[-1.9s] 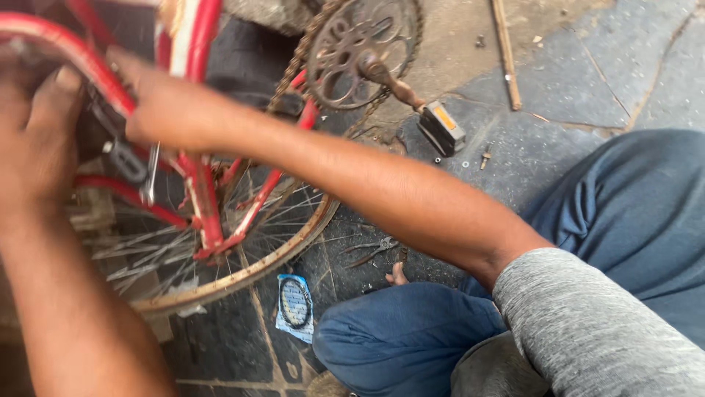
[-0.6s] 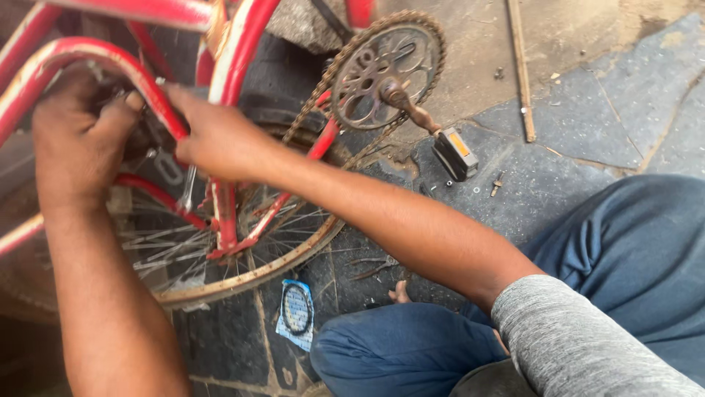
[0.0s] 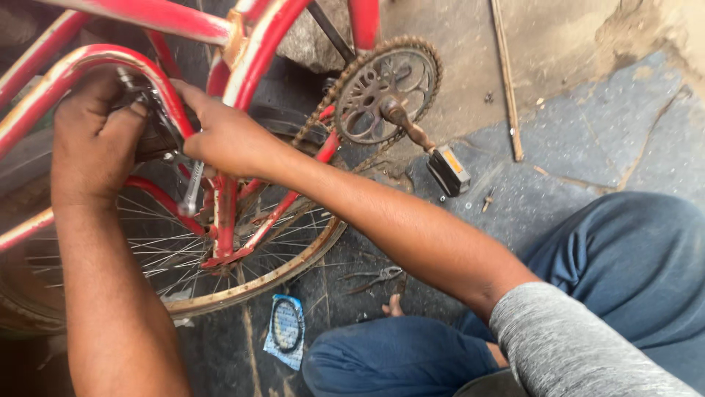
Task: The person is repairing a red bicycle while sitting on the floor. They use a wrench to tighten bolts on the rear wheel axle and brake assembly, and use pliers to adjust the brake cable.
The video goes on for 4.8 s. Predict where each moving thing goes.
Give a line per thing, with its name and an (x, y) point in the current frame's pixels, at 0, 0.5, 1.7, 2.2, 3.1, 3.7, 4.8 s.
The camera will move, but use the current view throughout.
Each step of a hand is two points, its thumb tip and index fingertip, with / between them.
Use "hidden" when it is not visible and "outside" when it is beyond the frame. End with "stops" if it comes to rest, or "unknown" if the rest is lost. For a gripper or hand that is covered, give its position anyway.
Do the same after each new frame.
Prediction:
silver open-end wrench: (196, 176) (341, 162) (344, 181) (269, 86) (247, 103) (236, 105) (239, 88)
black brake caliper: (152, 108) (161, 115) (164, 102) (177, 74) (179, 81) (175, 84) (181, 61)
left hand: (133, 114)/(141, 88) (189, 186)/(155, 161) (193, 156)/(187, 138) (193, 116)/(201, 109) (178, 117)/(182, 122) (159, 127)/(178, 125) (203, 193)/(180, 179)
right hand: (174, 135)/(160, 49) (357, 159)/(350, 151) (362, 195)/(348, 175) (233, 116)/(243, 121) (194, 145)/(233, 97) (198, 143)/(239, 95) (204, 126)/(240, 76)

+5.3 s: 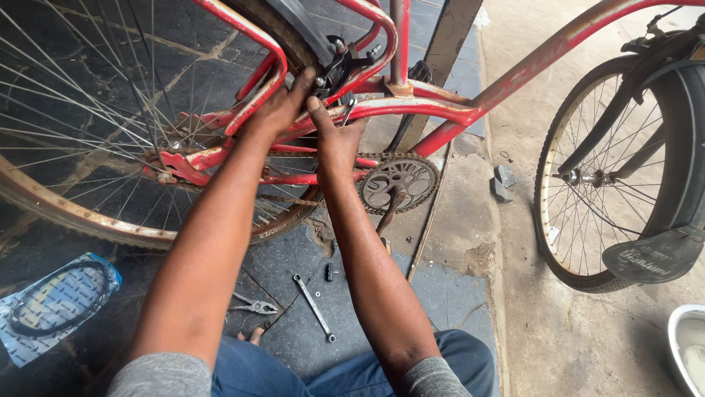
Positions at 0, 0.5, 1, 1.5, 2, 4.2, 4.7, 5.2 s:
silver open-end wrench: (347, 111) (338, 117) (346, 80) hidden hidden (311, 355) stops
silver double ring spanner: (314, 308) (314, 308) (314, 308) (314, 308) (314, 308) (309, 311) (385, 97) (340, 68)
left hand: (315, 70)/(295, 90) (319, 75)/(293, 63) (321, 92)/(307, 62) (321, 75)/(302, 60) (313, 78)/(312, 71) unknown
right hand: (314, 102)/(349, 99) (321, 109)/(319, 122) (319, 70)/(318, 93) (321, 84)/(329, 113) (319, 98)/(336, 102) (326, 313)/(329, 298) (436, 116)/(424, 106) (372, 48)/(380, 46)

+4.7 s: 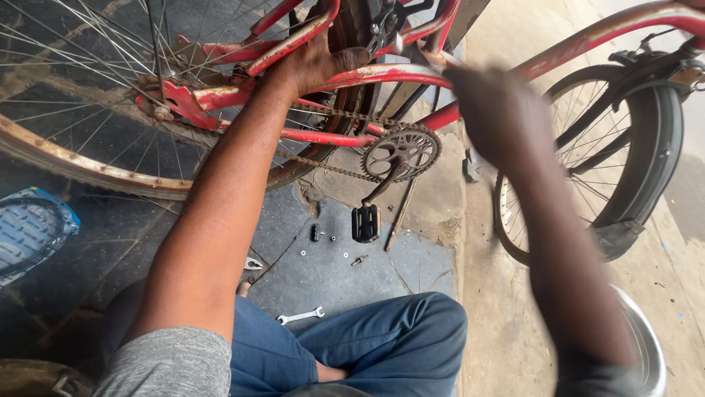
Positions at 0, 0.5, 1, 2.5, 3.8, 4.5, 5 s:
silver double ring spanner: (432, 71) (407, 31) (414, 46) (430, 53) (322, 313) stops
left hand: (377, 59)/outside (369, 67)/(355, 4) (369, 76)/outside (342, 36)/(321, 38) (345, 47)/(323, 29) (348, 45)/(318, 29) (350, 50)/(320, 19)
right hand: (472, 98)/(460, 86) (438, 16)/(441, 15) (440, 55)/(435, 46) (437, 62)/(440, 59) (481, 2)/outside outside outside

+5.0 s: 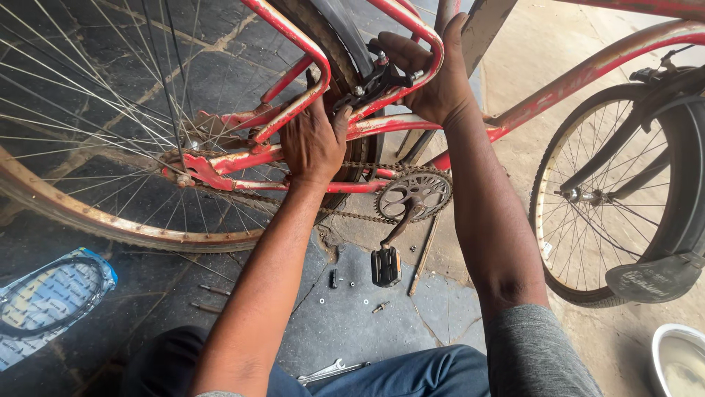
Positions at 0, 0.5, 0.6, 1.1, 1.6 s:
left hand: (349, 108)/(319, 84) (360, 116)/(318, 78) (372, 110)/(320, 63) (367, 116)/(324, 64) (367, 116)/(321, 58)
right hand: (472, 17)/(383, 33) (468, 17)/(377, 36) (469, 20)/(381, 39) (465, 12)/(378, 45) (464, 15)/(373, 50)

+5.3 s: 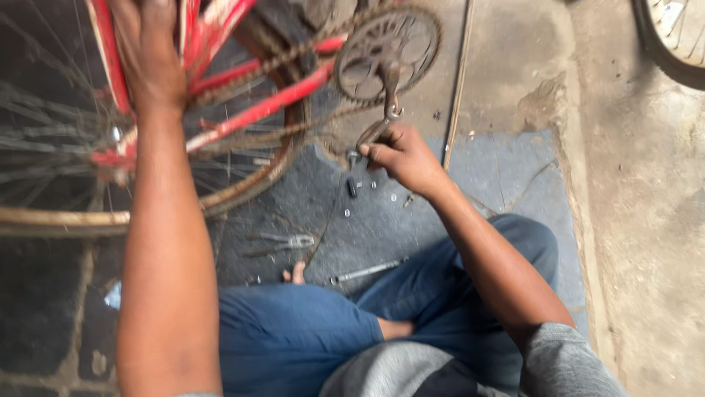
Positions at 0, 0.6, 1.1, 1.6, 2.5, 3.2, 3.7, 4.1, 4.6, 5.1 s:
silver open-end wrench: (374, 133) (341, 116) outside outside (264, 26) outside outside hidden hidden hidden
left hand: outside (142, 1)/outside (136, 12)/outside (131, 17)/outside (159, 27)/outside outside outside outside outside outside
right hand: (362, 150)/(365, 153) (318, 143)/(326, 142) (223, 13)/(243, 1) outside (268, 67)/(274, 40) (197, 14)/outside outside unknown

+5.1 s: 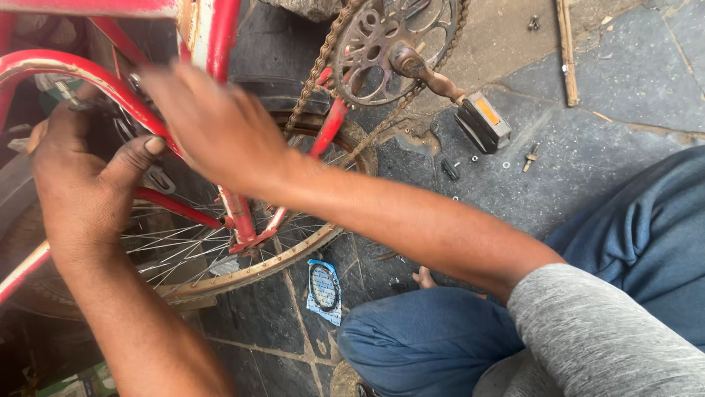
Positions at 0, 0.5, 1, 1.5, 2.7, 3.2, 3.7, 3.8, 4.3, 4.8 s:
silver open-end wrench: hidden hidden (164, 99) hidden (162, 101) (155, 76) (150, 57) (149, 53) hidden hidden
black brake caliper: (126, 128) (126, 128) (125, 126) (128, 123) (126, 128) (130, 129) (132, 120) (133, 116) (133, 102) (126, 94)
left hand: (171, 145)/(102, 93) (172, 142)/(100, 91) (171, 149)/(98, 97) (174, 148)/(99, 92) (164, 156)/(100, 85) (169, 154)/(100, 87) (170, 152)/(94, 86) (171, 154)/(93, 84) (183, 140)/(73, 57) (178, 137)/(69, 50)
right hand: (175, 101)/(153, 68) (160, 96)/(138, 64) (190, 141)/(168, 107) (148, 46)/(142, 28) (192, 140)/(166, 103) (204, 108)/(179, 81) outside (177, 70)/(163, 54) (78, 2)/(95, 1) (149, 53)/(146, 34)

